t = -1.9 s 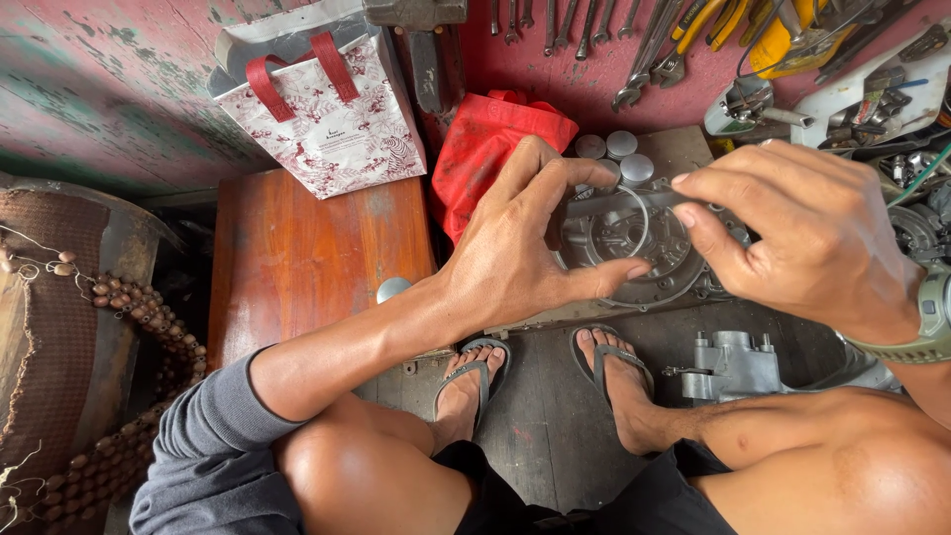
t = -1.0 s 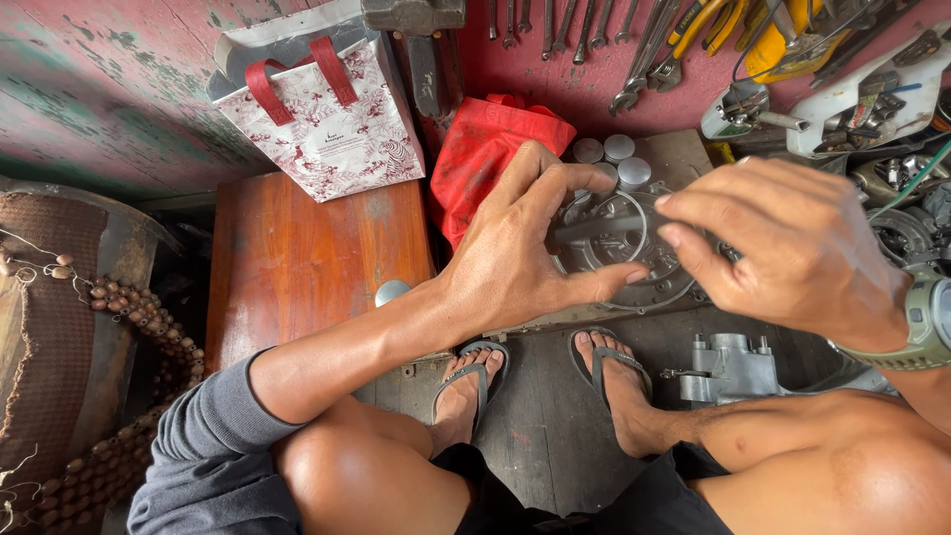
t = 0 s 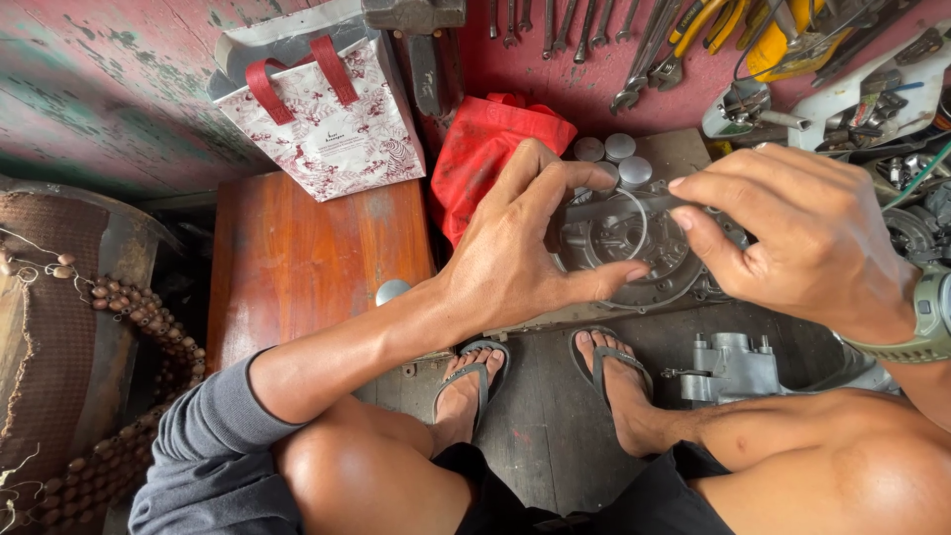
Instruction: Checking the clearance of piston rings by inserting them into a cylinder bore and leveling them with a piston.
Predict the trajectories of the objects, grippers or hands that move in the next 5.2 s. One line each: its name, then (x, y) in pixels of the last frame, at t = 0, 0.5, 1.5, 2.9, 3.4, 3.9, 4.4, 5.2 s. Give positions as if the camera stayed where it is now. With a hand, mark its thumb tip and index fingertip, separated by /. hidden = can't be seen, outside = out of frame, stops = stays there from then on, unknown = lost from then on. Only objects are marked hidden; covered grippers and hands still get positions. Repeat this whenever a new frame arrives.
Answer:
flat dark metal file: (636, 204) (621, 218) (627, 211) (627, 211) (613, 230) (631, 206) (616, 228) (617, 228)
right hand: (694, 201)/(686, 186) (686, 212)/(680, 200) (687, 206)/(684, 192) (687, 206)/(680, 194) (679, 222)/(669, 212) (688, 202)/(685, 191) (676, 223)/(675, 208) (677, 226)/(674, 209)

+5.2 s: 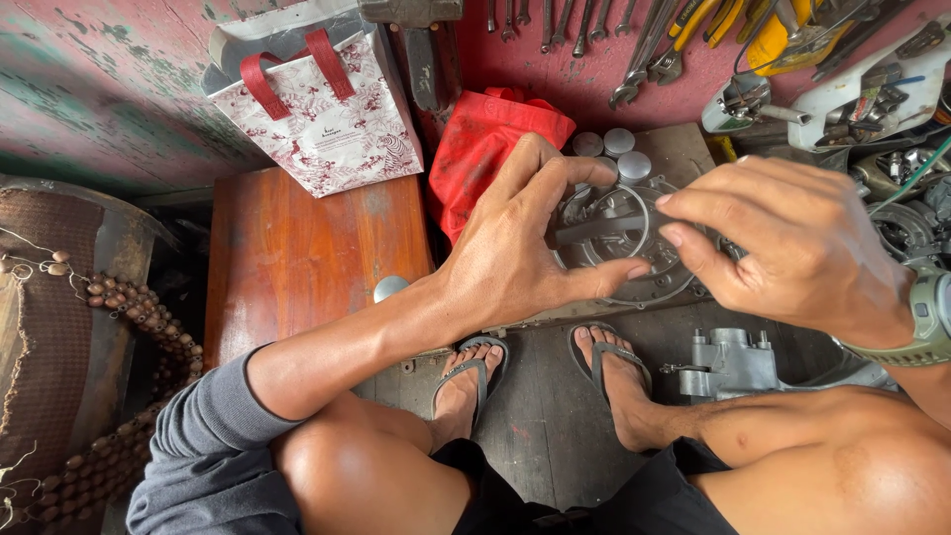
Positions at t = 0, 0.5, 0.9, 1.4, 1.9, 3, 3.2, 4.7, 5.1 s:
flat dark metal file: (618, 223) (638, 201) (617, 224) (630, 210) (637, 202) (627, 212) (619, 222) (636, 201) (625, 215)
right hand: (679, 222)/(677, 204) (695, 198)/(689, 185) (679, 222)/(676, 206) (691, 209)/(685, 193) (694, 200)/(692, 185) (688, 207)/(683, 193) (682, 219)/(675, 204) (693, 202)/(688, 186) (686, 211)/(677, 197)

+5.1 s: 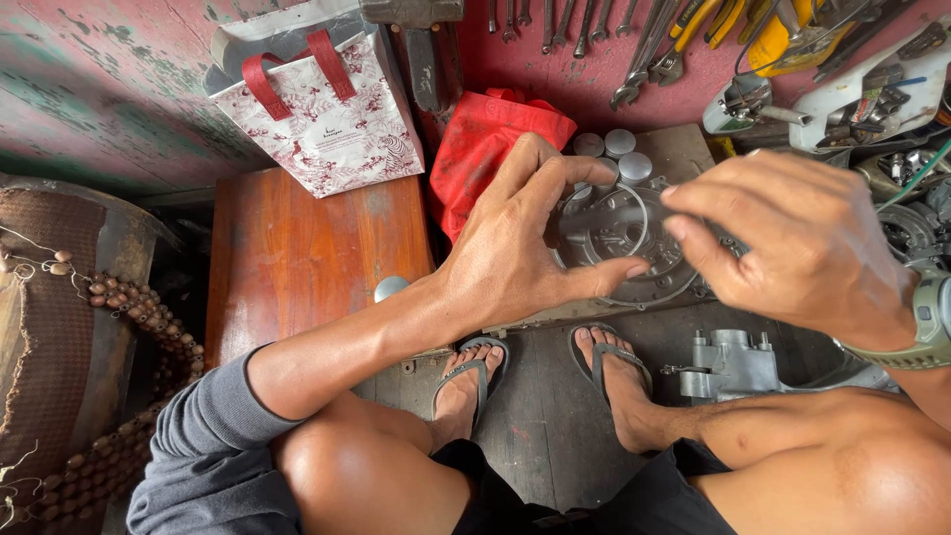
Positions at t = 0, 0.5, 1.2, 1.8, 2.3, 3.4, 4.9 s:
left hand: (631, 270)/(603, 176) (634, 272)/(606, 174) (634, 272)/(605, 174) (633, 273)/(604, 175) (635, 273)/(605, 175) (635, 273)/(605, 175) (640, 279)/(625, 162)
right hand: (685, 210)/(677, 196) (696, 200)/(688, 185) (683, 218)/(679, 205) (693, 208)/(683, 191) (679, 224)/(675, 208) (679, 230)/(677, 209) (693, 213)/(690, 193)

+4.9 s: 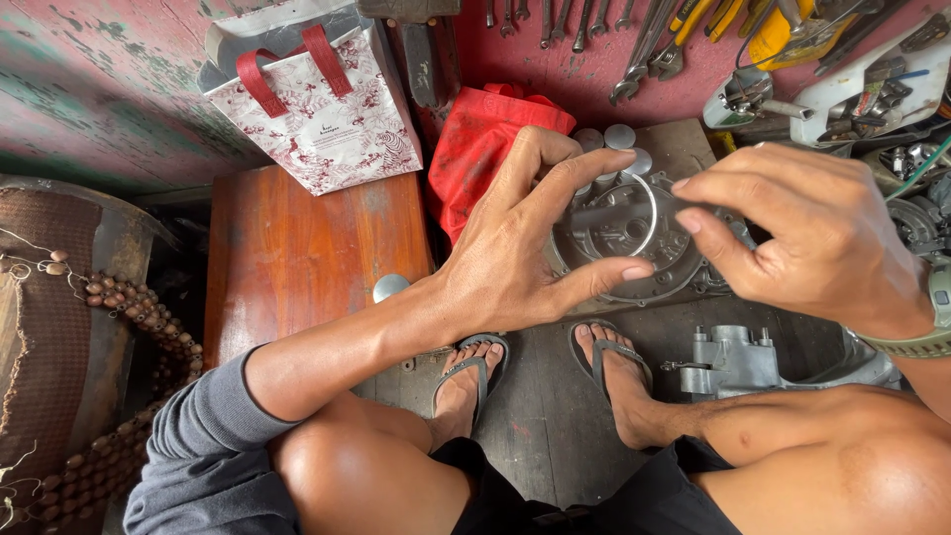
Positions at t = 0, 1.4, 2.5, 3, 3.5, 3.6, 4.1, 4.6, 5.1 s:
thin metal piston ring: (612, 215) (608, 213) (602, 211) (601, 211) (600, 205) (599, 207) (596, 204) stops
flat dark metal file: (639, 208) (637, 217) (645, 212) (650, 202) (653, 201) (648, 210) (652, 206) (655, 200) (656, 196)
left hand: (639, 275)/(624, 157) (626, 267)/(619, 154) (611, 261)/(617, 151) (607, 262)/(616, 151) (609, 256)/(610, 143) (610, 256)/(610, 144) (606, 256)/(607, 140) (608, 254)/(602, 138) (604, 253)/(597, 136)
right hand: (693, 209)/(689, 188) (693, 217)/(689, 197) (696, 214)/(697, 194) (698, 205)/(701, 189) (708, 207)/(706, 185) (702, 211)/(702, 192) (705, 208)/(703, 191) (712, 203)/(709, 183) (712, 203)/(711, 178)

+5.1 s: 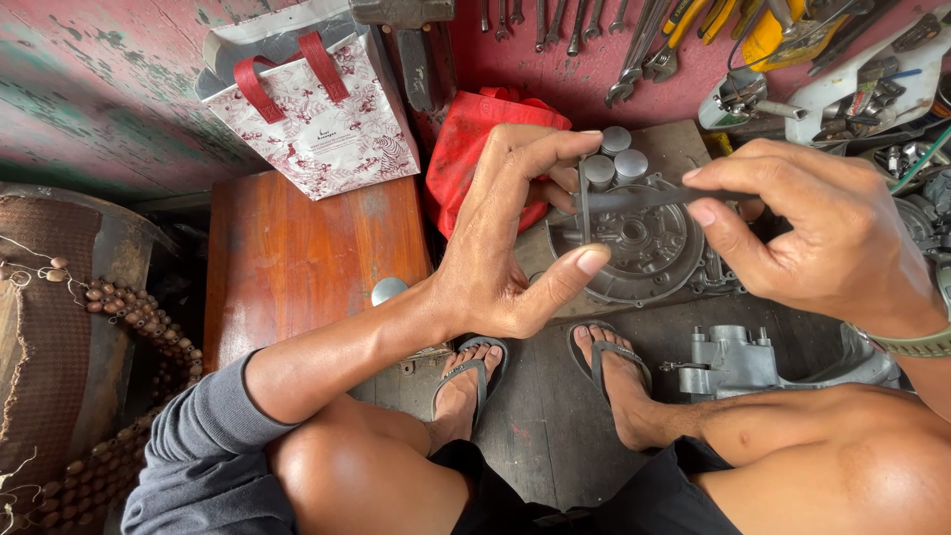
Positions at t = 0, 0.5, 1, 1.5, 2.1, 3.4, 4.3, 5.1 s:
thin metal piston ring: (584, 201) (580, 198) (575, 197) (574, 194) (581, 194) (595, 193) (597, 210) (604, 203)
flat dark metal file: (651, 198) (652, 196) (651, 198) (651, 197) (657, 194) (667, 184) (661, 204) (661, 206)
left hand: (598, 253)/(589, 138) (595, 249)/(588, 135) (594, 246)/(582, 133) (585, 243)/(576, 128) (592, 247)/(582, 129) (604, 258)/(586, 133) (601, 269)/(607, 150) (605, 256)/(611, 151)

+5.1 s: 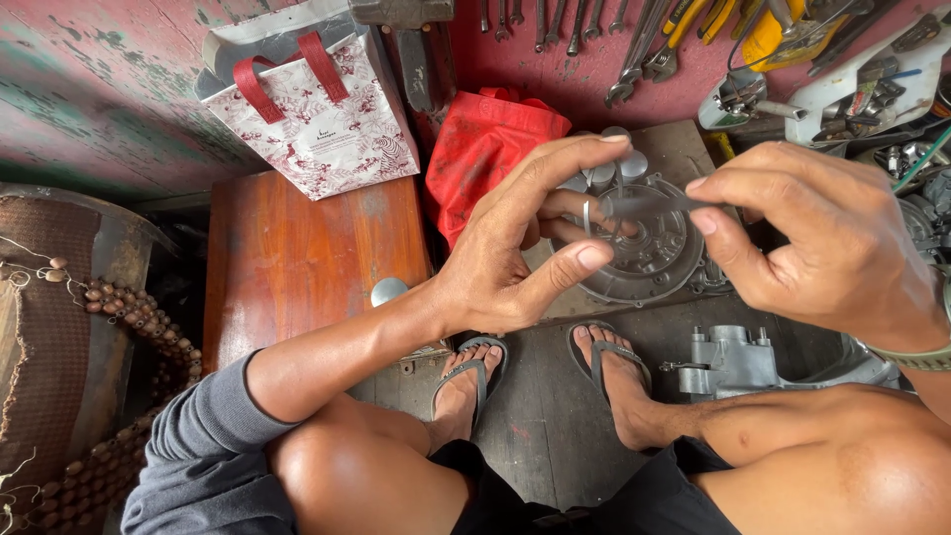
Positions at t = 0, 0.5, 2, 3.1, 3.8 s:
thin metal piston ring: (603, 204) (615, 203) (626, 208) stops
flat dark metal file: (660, 205) (657, 205) (652, 227) stops
left hand: (604, 256)/(610, 151) (610, 258)/(616, 154) (620, 260)/(638, 163) (624, 264)/(639, 169) (628, 262)/(642, 166)
right hand: (706, 208)/(705, 189) (706, 208)/(698, 186) (699, 235)/(689, 214) (682, 245)/(675, 214) (685, 232)/(676, 206)

